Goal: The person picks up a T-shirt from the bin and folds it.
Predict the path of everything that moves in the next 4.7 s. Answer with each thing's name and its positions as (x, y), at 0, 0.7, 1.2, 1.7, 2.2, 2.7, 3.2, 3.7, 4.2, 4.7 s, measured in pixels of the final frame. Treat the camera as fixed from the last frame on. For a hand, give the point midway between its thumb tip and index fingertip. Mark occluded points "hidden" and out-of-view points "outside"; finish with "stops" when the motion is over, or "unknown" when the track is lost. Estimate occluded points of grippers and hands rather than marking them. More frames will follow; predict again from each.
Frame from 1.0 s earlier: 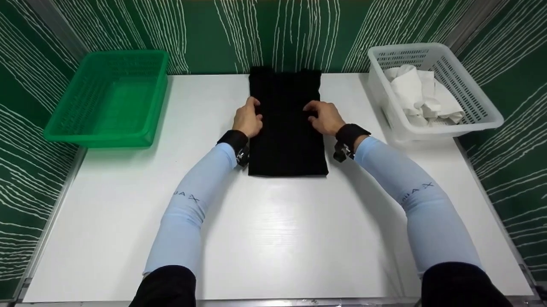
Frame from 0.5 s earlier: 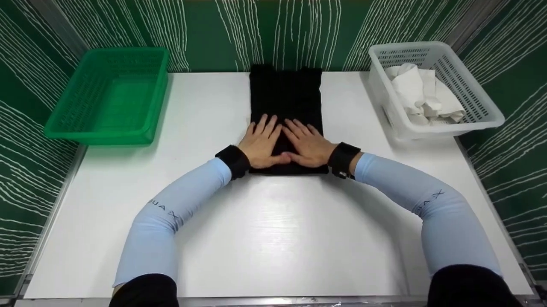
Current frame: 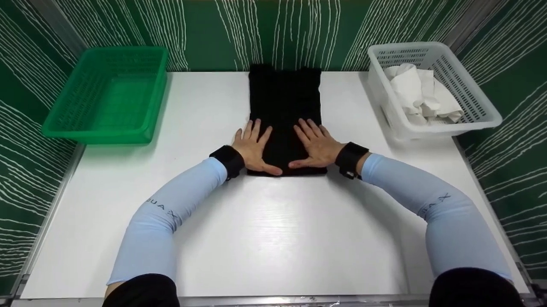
black T-shirt: (286, 121) (286, 123) (286, 123) (286, 122) (287, 127) (287, 130) (292, 136) (288, 120) (287, 130) (286, 131)
left hand: (286, 147) (266, 157) (272, 158) (264, 156) (260, 172) (262, 161) (262, 119) (266, 81) (266, 111) (297, 114)
right hand: (303, 144) (333, 155) (330, 161) (327, 162) (339, 172) (350, 162) (350, 123) (341, 89) (323, 102) (295, 123)

